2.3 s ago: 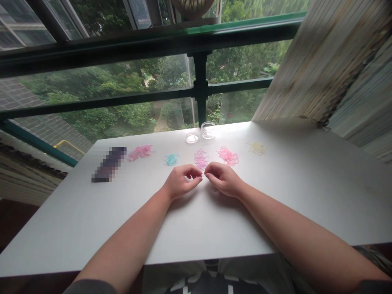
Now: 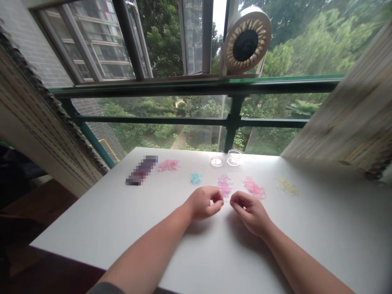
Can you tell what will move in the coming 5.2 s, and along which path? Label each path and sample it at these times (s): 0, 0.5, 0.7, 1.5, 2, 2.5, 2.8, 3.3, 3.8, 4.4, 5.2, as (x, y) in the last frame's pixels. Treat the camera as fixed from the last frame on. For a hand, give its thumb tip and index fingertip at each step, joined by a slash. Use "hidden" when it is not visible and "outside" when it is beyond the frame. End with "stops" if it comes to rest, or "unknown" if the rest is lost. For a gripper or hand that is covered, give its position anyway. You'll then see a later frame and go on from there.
small blue rubber band: (223, 202) (216, 194) (217, 196) (190, 177) (193, 177) (193, 177) hidden hidden hidden hidden hidden
left hand: (221, 204)/(222, 205) (215, 196)/(214, 197) (215, 196)/(215, 198) (189, 177)/(189, 177) (190, 179)/(192, 178) (190, 178)/(192, 177) (187, 177)/(191, 174) (196, 179)/(197, 176) (193, 181)/(198, 176) (194, 179)/(198, 177) (193, 180)/(196, 171)

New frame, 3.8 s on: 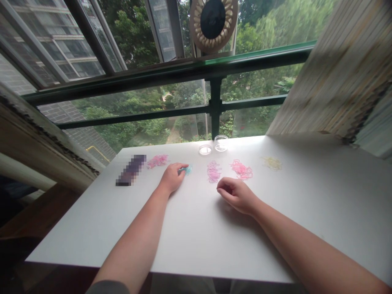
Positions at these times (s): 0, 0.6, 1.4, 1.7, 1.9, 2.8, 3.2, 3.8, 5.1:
left hand: (184, 172)/(188, 167) (184, 171)/(188, 169) (183, 171)/(186, 163) (184, 171)/(186, 167) (183, 171)/(185, 168) (181, 170)/(182, 170) (181, 171)/(180, 165) (145, 163)/(147, 157) (160, 173)/(154, 169)

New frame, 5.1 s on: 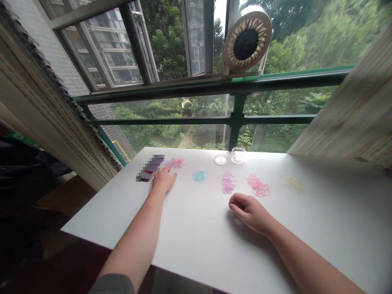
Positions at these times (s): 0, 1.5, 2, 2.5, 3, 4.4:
small yellow rubber band: hidden (171, 169) (171, 167) (233, 188) (235, 193) (235, 200)
left hand: (176, 174)/(170, 169) (170, 170)/(169, 169) (171, 167)/(168, 167) (233, 189)/(230, 187) (233, 195)/(230, 193) (233, 200)/(232, 201)
right hand: (232, 206)/(234, 211) (232, 206)/(234, 211) (232, 207)/(234, 211) (232, 198)/(233, 196) (236, 195)/(238, 196) (239, 204)/(239, 205)

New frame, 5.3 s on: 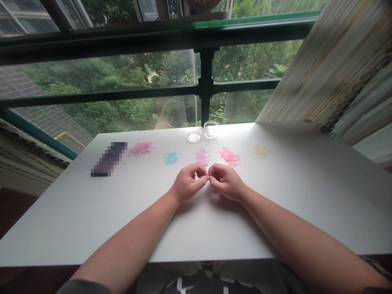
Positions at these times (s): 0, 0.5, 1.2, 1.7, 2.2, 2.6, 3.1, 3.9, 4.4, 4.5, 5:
small yellow rubber band: (209, 177) (210, 176) (265, 153) (265, 151) (265, 152) hidden hidden hidden hidden hidden hidden
left hand: (207, 178)/(206, 178) (208, 178)/(206, 178) (204, 174)/(203, 177) (204, 175)/(203, 178) (205, 176)/(203, 178) (206, 177)/(204, 179) (196, 171)/(185, 180) (144, 169)/(141, 164) (145, 168)/(143, 161) (144, 168)/(143, 161) (144, 163)/(143, 160)
right hand: (211, 181)/(212, 180) (214, 179)/(214, 179) (267, 153)/(264, 154) (268, 153)/(264, 154) (269, 153)/(265, 153) (261, 149)/(265, 158) (220, 189)/(228, 190) (218, 186)/(226, 191) (218, 186)/(223, 190) stops

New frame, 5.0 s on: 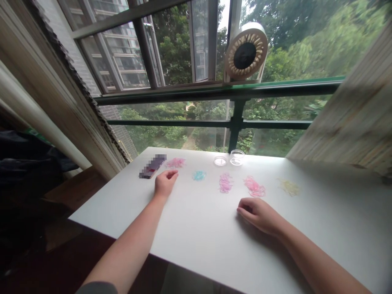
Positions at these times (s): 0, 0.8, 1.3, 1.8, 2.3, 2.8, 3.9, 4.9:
small purple rubber band: (178, 173) (233, 195) (232, 193) (233, 197) stops
left hand: (177, 174)/(177, 172) (235, 195)/(231, 193) (231, 194)/(227, 193) (232, 197)/(228, 195) (231, 199)/(230, 196) stops
right hand: (239, 210)/(244, 217) (235, 200)/(234, 193) (237, 199)/(236, 196) (237, 201)/(236, 202) (238, 199)/(238, 201) (236, 201)/(235, 202) stops

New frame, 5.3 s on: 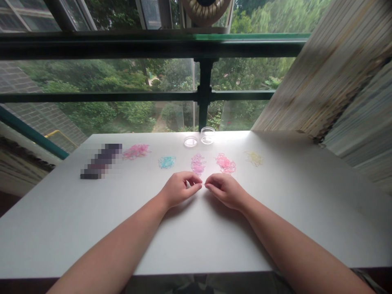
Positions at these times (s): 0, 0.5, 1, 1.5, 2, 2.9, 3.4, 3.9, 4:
small purple rubber band: (202, 185) (193, 173) (194, 171) (193, 167) hidden hidden hidden hidden hidden
left hand: (201, 186)/(202, 186) (191, 174)/(193, 175) (192, 172)/(193, 172) (188, 172)/(195, 168) (187, 173)/(195, 166) (191, 172)/(198, 160) (192, 173)/(199, 163) stops

